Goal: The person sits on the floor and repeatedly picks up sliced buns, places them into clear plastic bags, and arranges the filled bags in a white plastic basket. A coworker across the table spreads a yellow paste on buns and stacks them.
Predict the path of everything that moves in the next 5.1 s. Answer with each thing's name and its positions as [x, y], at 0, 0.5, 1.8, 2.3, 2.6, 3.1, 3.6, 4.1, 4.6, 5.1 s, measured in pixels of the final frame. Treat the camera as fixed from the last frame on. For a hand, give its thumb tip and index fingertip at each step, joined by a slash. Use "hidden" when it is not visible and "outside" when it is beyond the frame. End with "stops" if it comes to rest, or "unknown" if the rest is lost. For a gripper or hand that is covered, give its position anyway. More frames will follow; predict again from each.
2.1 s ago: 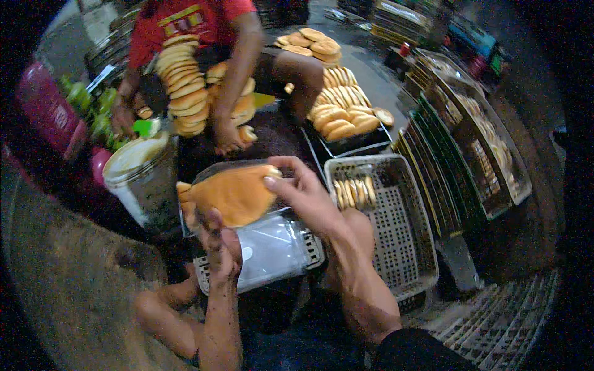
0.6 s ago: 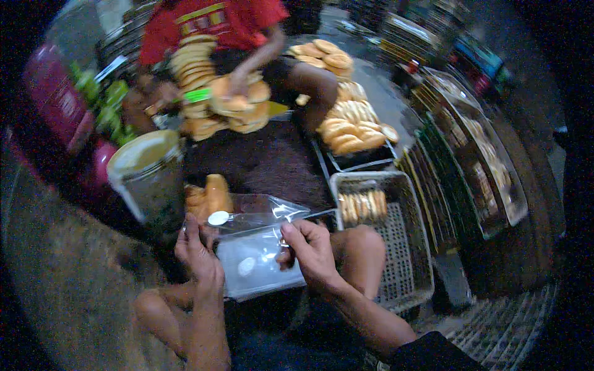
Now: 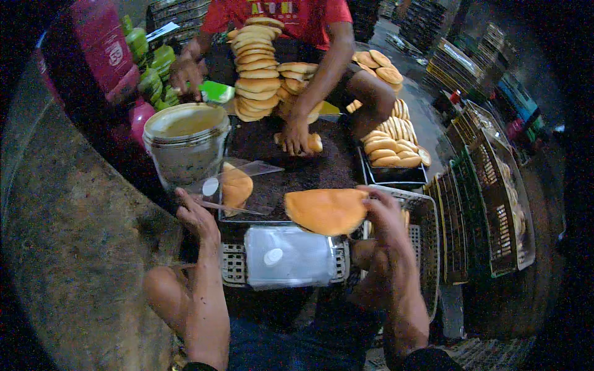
golden folded bun: [325, 210] [317, 176] [416, 227] [416, 227] hidden hidden hidden hidden hidden hidden
clear plastic bag: [234, 188] [340, 180] [416, 227] [416, 227] hidden hidden hidden hidden hidden hidden
golden folded bun: hidden hidden [264, 186] [263, 182] [336, 214] [345, 213] [357, 192] [424, 223] stops
clear plastic bag: hidden hidden [316, 213] [194, 215] [254, 203] [301, 198] [353, 195] [424, 223] stops
golden folded bun: hidden hidden hidden hidden [257, 188] [257, 188] [257, 188] [257, 188] [257, 188] [274, 226]
clear plastic bag: hidden hidden hidden hidden hidden hidden hidden [292, 252] [302, 207] [184, 206]
left hand: [179, 191]/[192, 192] [284, 188]/[285, 175] [278, 228]/[290, 232] [155, 236]/[171, 224] [191, 207]/[207, 198] [222, 211]/[243, 186] [337, 192]/[327, 183] [283, 267]/[263, 266] [251, 214]/[269, 223] [167, 233]/[183, 223]
right hand: [357, 199]/[353, 188] [384, 209]/[397, 179] [362, 236]/[354, 243] [269, 198]/[285, 188] [373, 207]/[366, 187] [389, 209]/[383, 192] [371, 233]/[389, 200] [405, 186]/[408, 170] [326, 231]/[323, 230] [303, 229]/[307, 225]

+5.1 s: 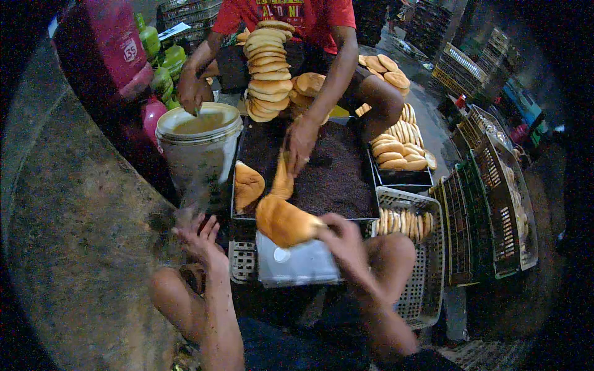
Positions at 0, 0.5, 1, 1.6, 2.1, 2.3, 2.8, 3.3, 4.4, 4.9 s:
golden folded bun: [288, 223] [374, 219] [356, 193] stops
clear plastic bag: [197, 202] [291, 192] [259, 193] [195, 196] [270, 182] [272, 195] [307, 190] [270, 186] [411, 204] [382, 253]
golden folded bun: hidden [270, 181] [270, 181] [270, 181] [343, 198] [357, 208] [333, 206] [261, 185] [393, 199] [383, 253]
left hand: [179, 229]/[195, 219] [249, 194]/[269, 199] [235, 197]/[242, 197] [169, 207]/[193, 200] [214, 184]/[232, 188] [208, 186]/[225, 187] [242, 199]/[258, 189] [236, 202]/[256, 186] [382, 197]/[385, 193] [301, 267]/[278, 266]
right hand: [316, 225]/[319, 223] [422, 214]/[407, 202] [372, 209]/[379, 201] [268, 207]/[280, 180] [384, 186]/[377, 168] [397, 196]/[389, 177] [376, 202]/[377, 184] [309, 220]/[318, 202] [422, 230]/[440, 206] [380, 263]/[391, 258]

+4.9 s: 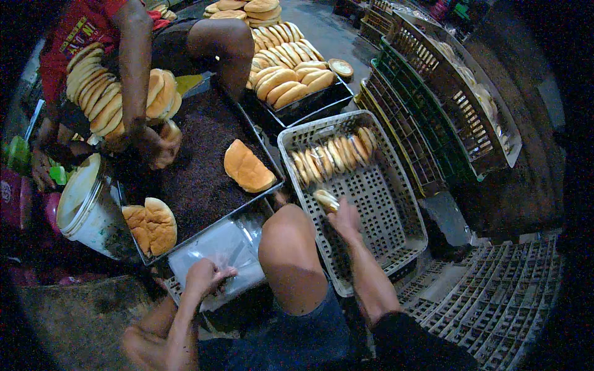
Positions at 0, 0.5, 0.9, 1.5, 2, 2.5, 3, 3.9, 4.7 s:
clear plastic bag: [326, 200] hidden hidden hidden hidden [314, 208] stops
golden folded bun: [326, 200] hidden hidden hidden hidden [314, 208] stops
clear plastic bag: [218, 260] [214, 251] [187, 251] [146, 210] [173, 208] [334, 177] hidden hidden hidden
golden folded bun: hidden [163, 207] [163, 207] [193, 190] [151, 229] [333, 178] hidden hidden hidden
clear plastic bag: hidden hidden hidden hidden hidden hidden [216, 255] [132, 202] [154, 229]
golden folded bun: hidden hidden hidden hidden hidden hidden [158, 206] [168, 184] [149, 244]
left hand: [233, 273]/[215, 281] [220, 275]/[238, 274] [138, 273]/[152, 270] [102, 262]/[115, 240] [135, 256]/[146, 225] [250, 236]/[238, 243] [241, 262]/[232, 267] [101, 242]/[114, 234] [108, 259]/[119, 228]
right hand: [328, 213]/[340, 201] [222, 270]/[225, 263] [202, 250]/[207, 254] [213, 182]/[215, 160] [174, 239]/[175, 205] [332, 195]/[340, 176] [252, 251]/[240, 226] [193, 189]/[193, 161] [177, 247]/[182, 189]

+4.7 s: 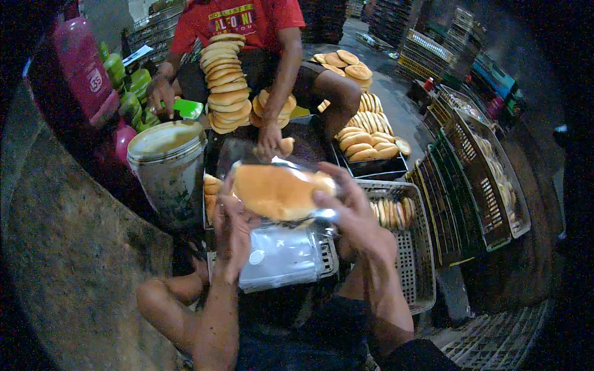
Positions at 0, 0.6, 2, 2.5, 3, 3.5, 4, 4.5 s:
clear plastic bag: [277, 188] [388, 230] hidden hidden [373, 246] hidden hidden hidden
golden folded bun: [280, 192] [389, 229] hidden hidden [373, 246] hidden hidden hidden
clear plastic bag: hidden [276, 250] [233, 203] [303, 180] [383, 241] hidden hidden hidden
golden folded bun: hidden [255, 190] [321, 201] [274, 185] [382, 241] hidden hidden hidden
clear plastic bag: hidden hidden hidden hidden [269, 252] [285, 239] [194, 219] [260, 193]
golden folded bun: hidden hidden hidden hidden [255, 194] [255, 194] [254, 190] [322, 191]
left hand: [209, 193]/[224, 179] [294, 262]/[274, 268] [180, 213]/[190, 201] [259, 200]/[258, 187] [283, 266]/[266, 277] [252, 229]/[280, 236] [164, 229]/[177, 224] [196, 188]/[216, 186]
right hand: [315, 196]/[321, 170] [385, 235]/[395, 230] [344, 190]/[338, 177] [333, 206]/[343, 193] [381, 233]/[391, 229] [320, 227]/[319, 230] [256, 218]/[259, 188] [359, 184]/[345, 167]

